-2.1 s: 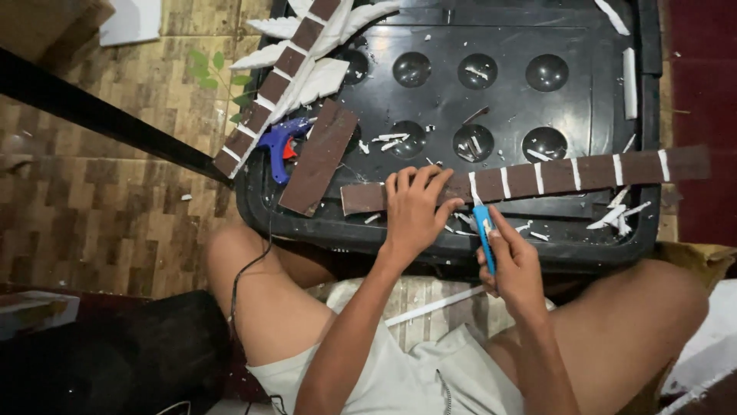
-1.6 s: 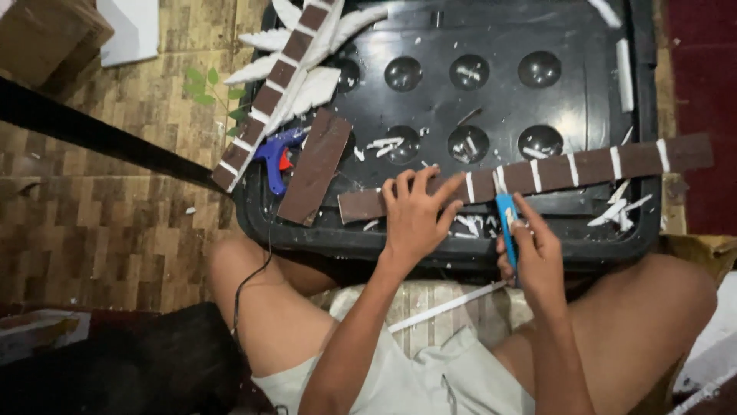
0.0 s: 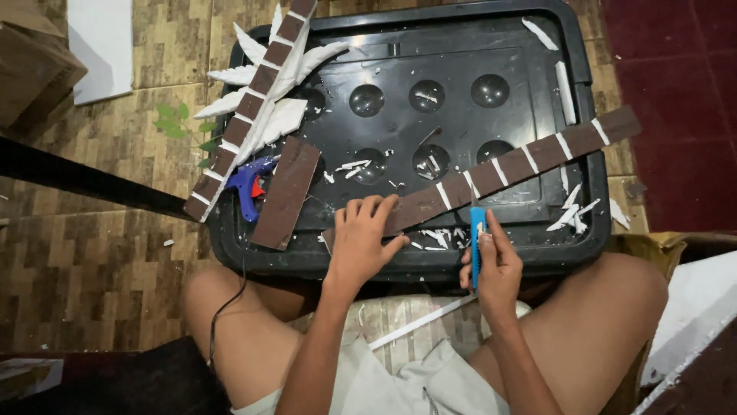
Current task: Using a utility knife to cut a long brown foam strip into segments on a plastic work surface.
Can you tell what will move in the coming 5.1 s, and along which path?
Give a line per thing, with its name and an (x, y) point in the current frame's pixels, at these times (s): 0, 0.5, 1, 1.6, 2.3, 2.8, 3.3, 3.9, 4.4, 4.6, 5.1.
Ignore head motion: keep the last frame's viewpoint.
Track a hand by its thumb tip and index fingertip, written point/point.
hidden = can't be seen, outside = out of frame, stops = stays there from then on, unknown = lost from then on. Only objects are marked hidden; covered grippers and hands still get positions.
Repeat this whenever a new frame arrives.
long brown foam strip with white grooves: (481, 180) (494, 182) stops
blue utility knife: (477, 240) (481, 239) (462, 239) (443, 232) (444, 231) (442, 228) (439, 219) (442, 220) (446, 227) (447, 228) (448, 235)
left hand: (404, 241)/(397, 198) (404, 246)/(398, 202) (400, 226)/(396, 198) (400, 232)/(397, 201) (400, 234)/(394, 204) (400, 232)/(394, 202) (399, 236)/(395, 204) (399, 232)/(394, 203) stops
right hand: (487, 237)/(491, 211) (491, 233)/(492, 210) (461, 248)/(464, 218) (442, 245)/(444, 215) (439, 245)/(443, 212) (438, 243)/(439, 214) (436, 232)/(435, 203) (442, 235)/(439, 206) (448, 242)/(443, 211) (449, 245)/(443, 214) (453, 250)/(447, 219)

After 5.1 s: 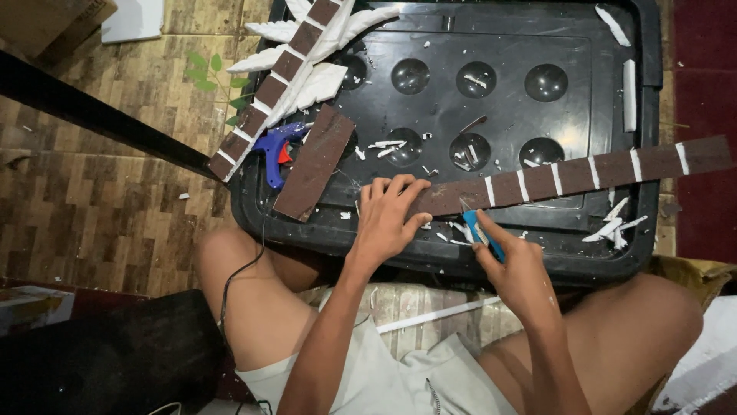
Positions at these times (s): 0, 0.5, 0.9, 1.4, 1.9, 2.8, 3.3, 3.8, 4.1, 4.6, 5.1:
blue utility knife: (480, 231) (483, 235) (483, 238) (485, 244) (504, 253) (459, 217) (457, 219) (458, 222) (459, 225) (460, 229) (462, 234)
right hand: (483, 248)/(481, 214) (482, 255)/(480, 220) (482, 256)/(481, 219) (483, 263)/(480, 226) (501, 269)/(507, 230) (458, 244)/(467, 211) (452, 247)/(463, 213) (455, 248)/(466, 215) (456, 250)/(467, 219) (458, 257)/(467, 225) (460, 263)/(472, 230)

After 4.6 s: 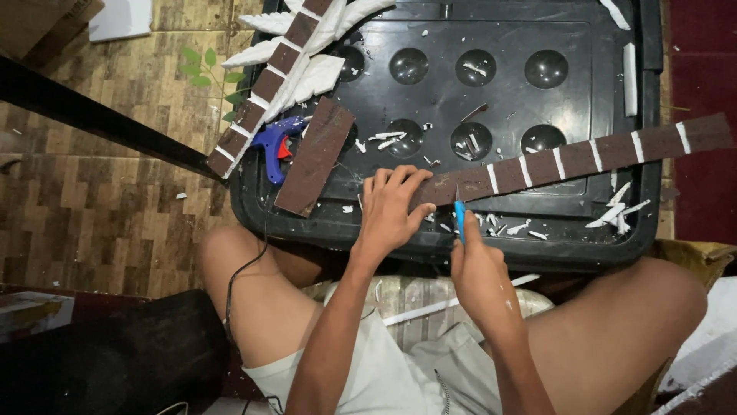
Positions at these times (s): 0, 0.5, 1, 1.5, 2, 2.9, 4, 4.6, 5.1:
long brown foam strip with white grooves: (544, 167) (545, 166) (545, 165) (544, 166) (546, 165) (548, 163) (549, 162) (553, 162) (521, 101)
blue utility knife: (461, 220) (463, 225) (466, 230) (533, 251) (515, 169) (513, 168) (515, 169) (518, 171) (551, 177)
left hand: (433, 209)/(430, 178) (432, 209)/(430, 177) (432, 207)/(430, 176) (431, 209)/(429, 175) (464, 211)/(457, 168) (452, 164)/(454, 161) (459, 163)/(461, 147) (450, 211)/(445, 174) (434, 205)/(419, 170)
right hand: (459, 249)/(467, 217) (461, 255)/(472, 221) (465, 258)/(473, 225) (526, 271)/(543, 240) (515, 182)/(509, 163) (515, 180)/(508, 162) (516, 183)/(508, 166) (520, 183)/(512, 165) (559, 184)/(538, 172)

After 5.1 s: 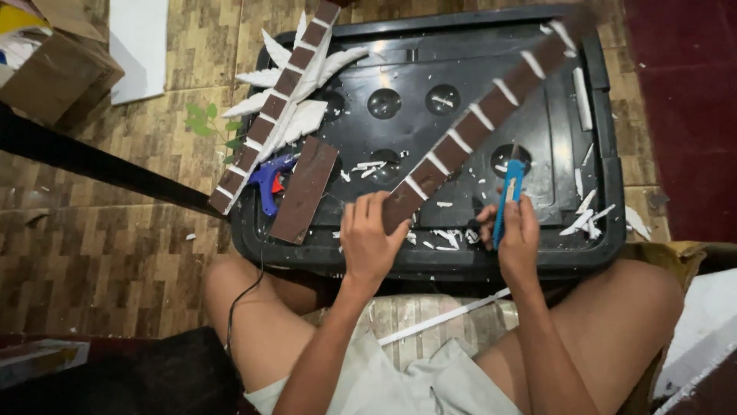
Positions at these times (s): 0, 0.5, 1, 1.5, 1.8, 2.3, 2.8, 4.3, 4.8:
long brown foam strip with white grooves: (472, 129) (441, 112) (451, 131) (442, 131) (381, 131) (476, 137) (406, 119) (500, 196) (499, 185)
blue utility knife: (509, 194) (506, 198) (502, 205) (498, 205) (499, 203) (491, 203) (491, 200) (492, 217) (440, 236)
left hand: (407, 226)/(389, 195) (418, 223)/(386, 200) (390, 215)/(372, 184) (397, 214)/(372, 194) (390, 215)/(356, 201) (412, 213)/(395, 193) (373, 211)/(350, 200) (409, 230)/(405, 202) (390, 229)/(373, 199)
right hand: (516, 200)/(498, 190) (516, 199)/(497, 198) (507, 197)/(491, 208) (501, 196)/(485, 210) (500, 196)/(487, 207) (481, 203)/(477, 207) (481, 204)/(476, 202) (485, 217)/(476, 228) (430, 237)/(431, 261)

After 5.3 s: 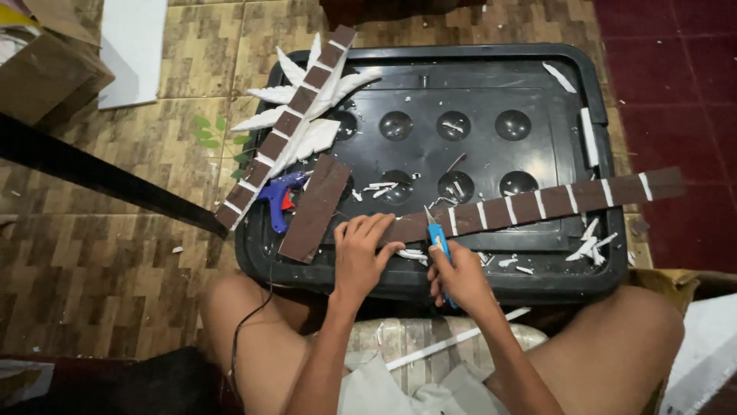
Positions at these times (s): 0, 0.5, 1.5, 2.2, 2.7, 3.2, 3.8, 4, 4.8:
blue utility knife: (440, 248) (440, 247) (440, 246) (445, 252) (451, 268) (454, 274) (425, 251) stops
right hand: (432, 249)/(431, 268) (434, 248)/(431, 267) (433, 248)/(435, 266) (441, 256)/(443, 270) (448, 273)/(448, 287) (452, 282)/(451, 295) (420, 264)/(429, 234) (417, 265)/(428, 233) (413, 264)/(421, 234)

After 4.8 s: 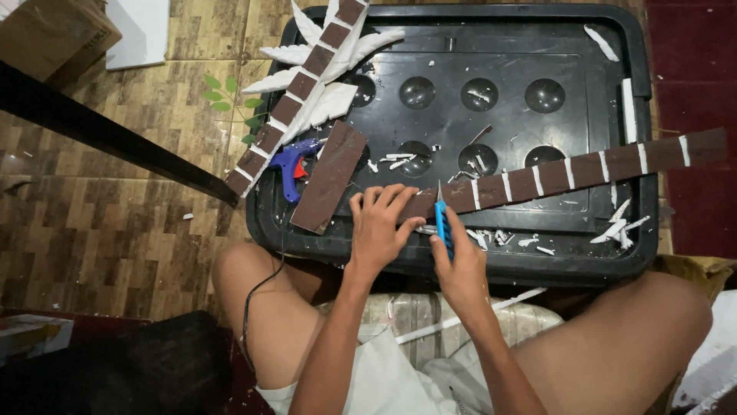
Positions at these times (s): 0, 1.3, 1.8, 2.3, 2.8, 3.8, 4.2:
long brown foam strip with white grooves: (538, 181) (537, 179) (539, 178) (541, 179) (557, 180) (575, 196) (583, 193)
blue utility knife: (444, 226) (445, 232) (446, 238) (450, 251) (538, 250) (567, 224) (563, 228)
left hand: (425, 221)/(417, 191) (426, 218)/(416, 190) (426, 216)/(416, 190) (428, 217)/(418, 189) (430, 219)/(421, 203) (452, 233)/(457, 221) (461, 240)/(470, 229)
right hand: (433, 240)/(443, 209) (441, 245)/(446, 220) (444, 252)/(449, 228) (446, 266)/(453, 242) (519, 249)/(523, 236) (521, 215)/(532, 217) (525, 221)/(531, 229)

